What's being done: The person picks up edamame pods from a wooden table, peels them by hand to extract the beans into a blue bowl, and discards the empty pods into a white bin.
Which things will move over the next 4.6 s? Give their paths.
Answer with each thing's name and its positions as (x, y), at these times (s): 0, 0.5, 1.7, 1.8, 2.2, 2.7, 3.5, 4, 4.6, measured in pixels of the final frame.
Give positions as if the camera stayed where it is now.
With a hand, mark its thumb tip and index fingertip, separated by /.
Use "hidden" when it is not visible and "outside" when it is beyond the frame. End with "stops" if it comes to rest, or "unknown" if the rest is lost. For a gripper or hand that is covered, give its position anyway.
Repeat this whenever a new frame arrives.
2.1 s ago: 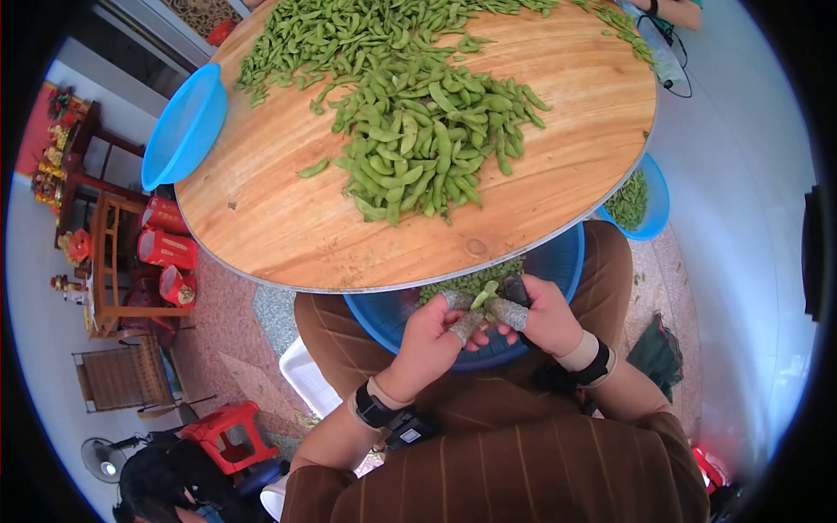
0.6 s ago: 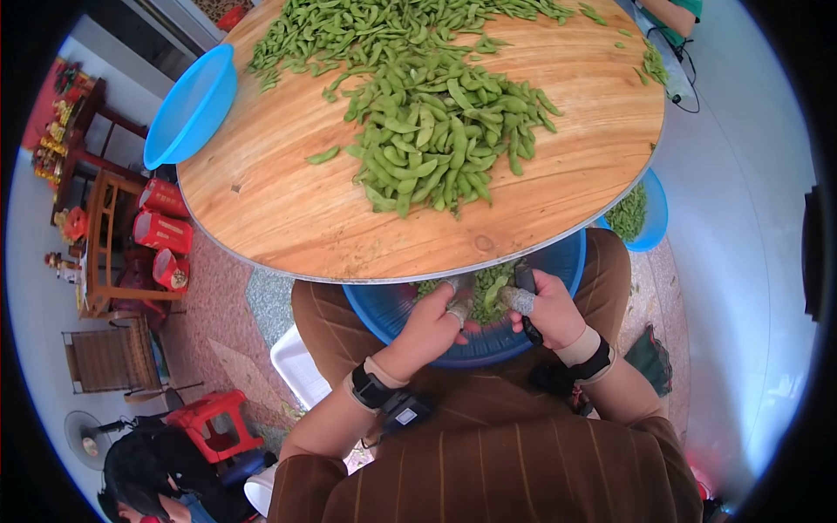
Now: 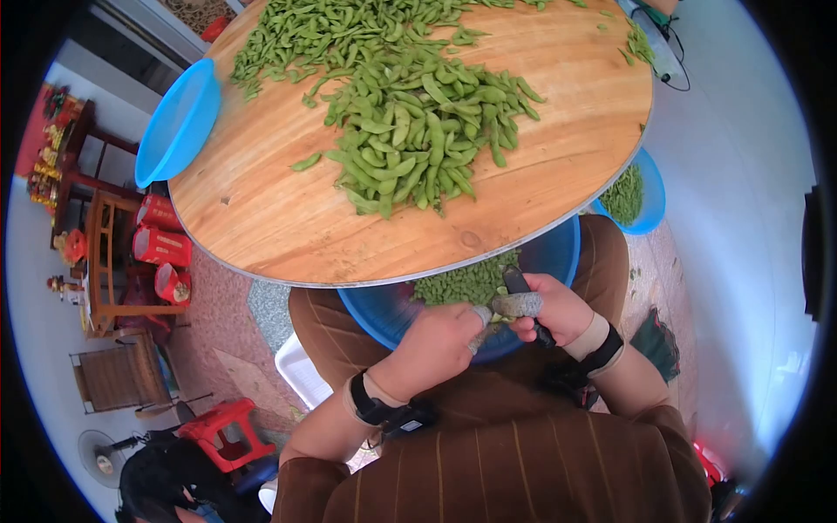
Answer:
small black peeling tool: (518, 286) (518, 287) (514, 282) (510, 287) (637, 235) (634, 231) (492, 303) stops
green edamame pod: (496, 318) (497, 315) (487, 305) (478, 304) (621, 240) hidden hidden hidden hidden
green edamame pod: (306, 162) (306, 162) (306, 162) (306, 162) (306, 162) (307, 165) (460, 290) (467, 304) (470, 303)
left hand: (477, 331)/(482, 328) (484, 328)/(489, 329) (478, 317)/(484, 302) (468, 314)/(479, 294) (376, 294)/(382, 272) (289, 187)/(289, 173) (447, 318)/(462, 308) (434, 335)/(444, 317) (459, 323)/(467, 324)
right hand: (502, 300)/(497, 303) (498, 306)/(497, 307) (494, 300)/(497, 303) (488, 304)/(491, 302) (615, 235)/(617, 229) (634, 240)/(625, 230) (485, 319)/(478, 304) (485, 326)/(472, 285) (494, 320)/(479, 287)

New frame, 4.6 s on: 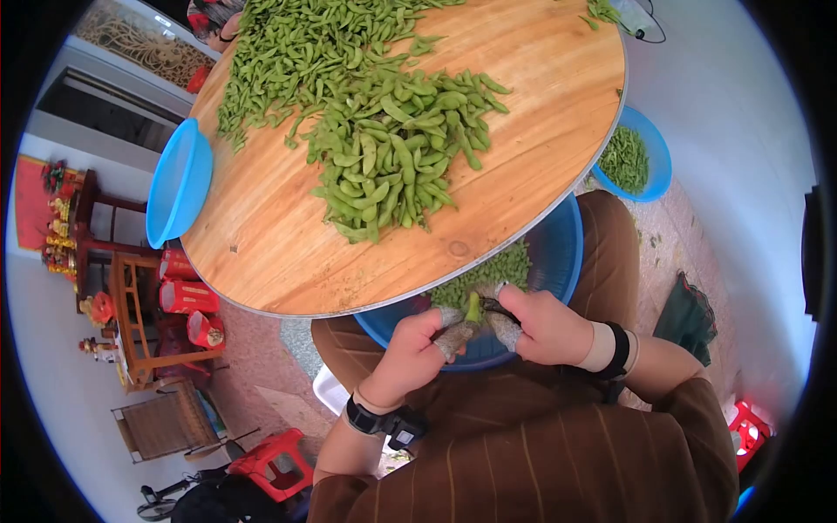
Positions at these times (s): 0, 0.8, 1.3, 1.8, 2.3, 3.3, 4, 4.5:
small black peeling tool: (498, 307) (493, 308) (488, 309) (496, 304) (467, 204) (485, 289) (491, 306) (495, 306)
green edamame pod: (473, 309) (460, 314) (475, 318) (452, 324) hidden hidden hidden hidden
green edamame pod: hidden hidden hidden hidden hidden (450, 283) (458, 310) (465, 308)
left hand: (463, 331)/(472, 330) (441, 318)/(452, 313) (448, 342)/(469, 329) (431, 346)/(449, 328) (322, 379)/(316, 356) (446, 310)/(455, 291) (455, 327)/(460, 317) (453, 320)/(451, 303)
right hand: (498, 322)/(478, 292) (494, 326)/(485, 327) (494, 334)/(495, 308) (501, 310)/(490, 294) (469, 219)/(474, 201) (483, 315)/(479, 295) (490, 330)/(473, 323) (492, 328)/(477, 313)

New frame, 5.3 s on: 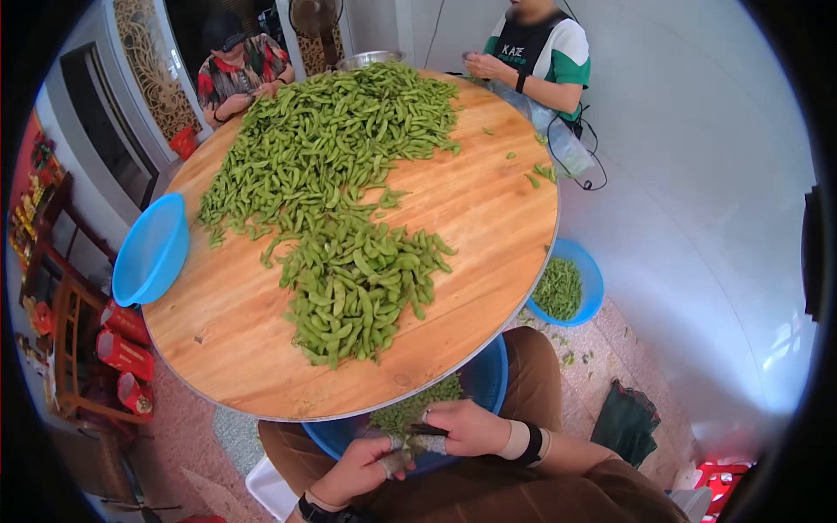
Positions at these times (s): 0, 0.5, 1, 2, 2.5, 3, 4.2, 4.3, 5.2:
small black peeling tool: (429, 429) (433, 431) (426, 425) (433, 311) (458, 337) (452, 377) (441, 416) (439, 416) (440, 423)
green edamame pod: (408, 445) (415, 456) (399, 442) (261, 484) hidden hidden hidden hidden hidden
green edamame pod: hidden hidden hidden hidden (416, 367) (417, 365) (421, 422) (419, 419) (414, 434)
left hand: (403, 456)/(414, 457) (404, 465)/(416, 466) (395, 450)/(399, 453) (274, 494)/(257, 493) (398, 387)/(405, 361) (410, 390)/(414, 372) (425, 433)/(422, 416) (414, 430)/(408, 413) (404, 451)/(413, 451)
right hand: (425, 440)/(418, 422) (425, 452)/(416, 434) (423, 438)/(429, 421) (423, 323)/(433, 312) (438, 356)/(445, 351) (451, 395)/(436, 373) (440, 428)/(427, 427) (440, 430)/(425, 427) (426, 434)/(420, 418)

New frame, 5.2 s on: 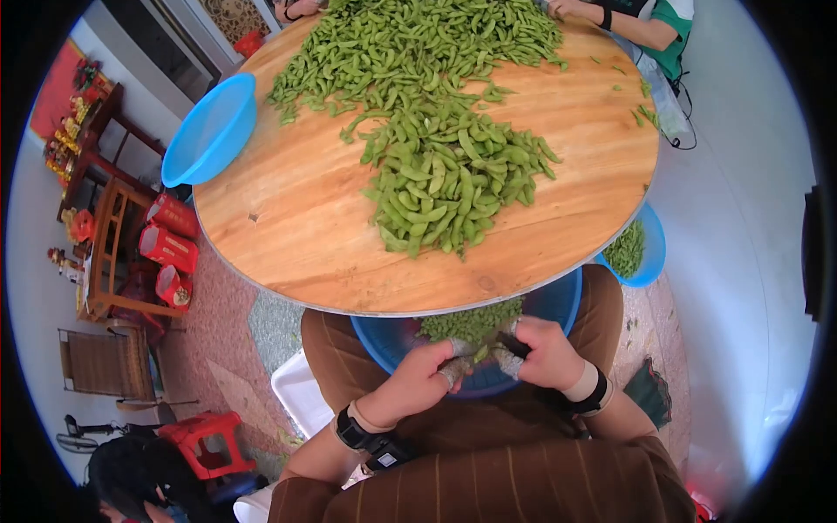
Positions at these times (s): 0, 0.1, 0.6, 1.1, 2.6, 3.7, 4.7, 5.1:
small black peeling tool: (513, 344) (519, 337) (519, 343) (514, 335) (469, 298) (514, 325) (501, 341) (505, 348)
green edamame pod: hidden hidden hidden hidden (425, 288) (494, 326) (487, 339) (486, 347)
left hand: (465, 369)/(475, 371) (456, 366)/(472, 349) (471, 358)/(491, 340) (468, 355)/(474, 357) (423, 325)/(434, 297) (470, 342)/(480, 322) (466, 358)/(466, 345) (473, 364)/(471, 359)
right hand: (494, 353)/(492, 334) (497, 351)/(496, 332) (499, 370)/(492, 366) (497, 360)/(490, 353) (447, 310)/(465, 300) (509, 347)/(488, 327) (505, 356)/(487, 343) (507, 362)/(486, 351)

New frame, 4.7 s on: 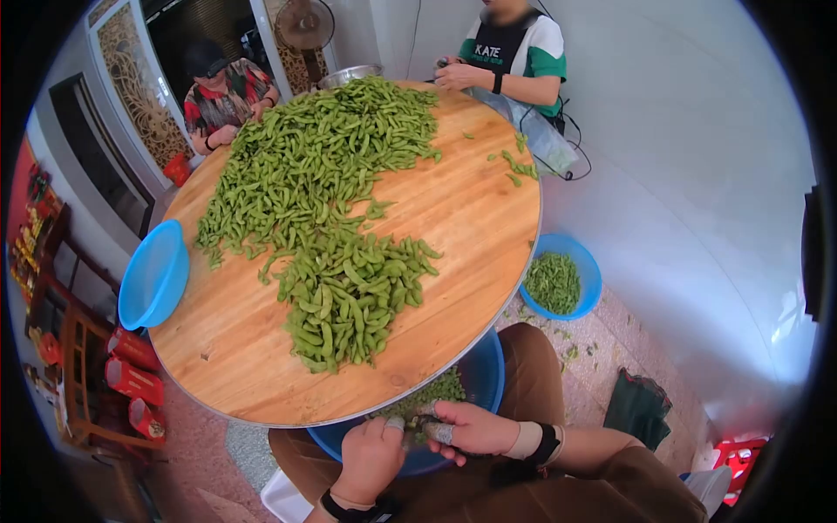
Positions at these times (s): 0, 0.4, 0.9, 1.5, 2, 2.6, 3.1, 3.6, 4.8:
green edamame pod: (413, 422) (414, 428) (413, 443) (411, 439) (402, 435) (405, 430) (405, 428) (292, 479) hidden
left hand: (402, 441)/(396, 431) (408, 444)/(406, 441) (416, 454)/(423, 458) (393, 443)/(400, 427) (395, 441)/(394, 421) (398, 438)/(402, 423) (400, 436)/(401, 420) (288, 487)/(291, 473) (379, 423)/(382, 401)
right hand: (431, 432)/(414, 425) (435, 436)/(415, 432) (426, 444)/(430, 440) (424, 446)/(417, 436) (420, 444)/(418, 429) (416, 439)/(421, 430) (413, 440)/(417, 423) (415, 441)/(410, 432) (419, 423)/(401, 399)

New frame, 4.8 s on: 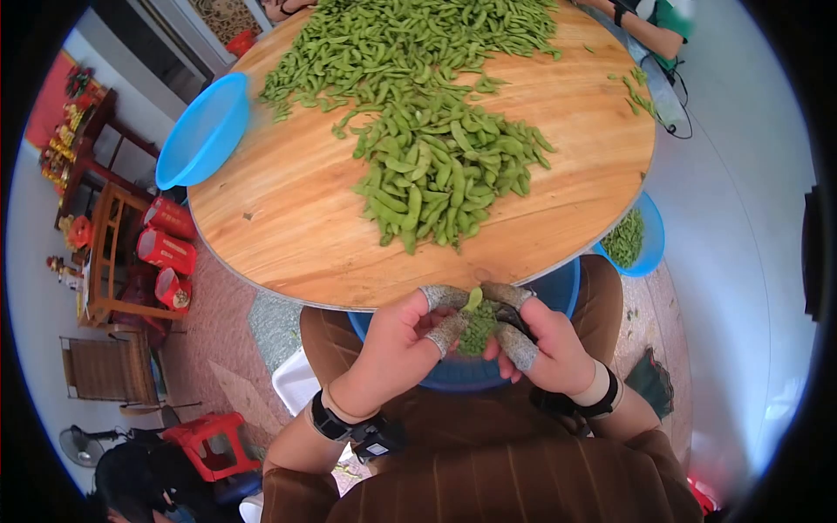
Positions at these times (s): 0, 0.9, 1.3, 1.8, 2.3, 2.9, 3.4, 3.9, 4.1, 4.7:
small black peeling tool: (510, 316) (514, 328) (512, 329) (511, 330) (519, 350) (520, 320) (513, 327) (528, 320) (540, 312) (504, 335)
green edamame pod: (473, 301) (489, 324) (488, 330) (489, 330) (490, 326) (486, 328) (486, 343) (477, 334) (515, 325) (476, 342)
left hand: (456, 326)/(467, 298) (468, 342)/(476, 322) (459, 338)/(473, 322) (472, 348)/(473, 319) (470, 343)/(477, 320) (463, 345)/(475, 319) (481, 350)/(491, 329) (432, 324)/(444, 313) (454, 340)/(456, 323) (455, 346)/(473, 329)
right hand: (504, 336)/(488, 301) (510, 349)/(489, 320) (506, 346)/(483, 322) (506, 339)/(482, 325) (507, 338)/(490, 332) (496, 332)/(503, 333) (493, 346)/(494, 343) (509, 337)/(511, 338) (511, 325)/(516, 321) (496, 354)/(497, 344)

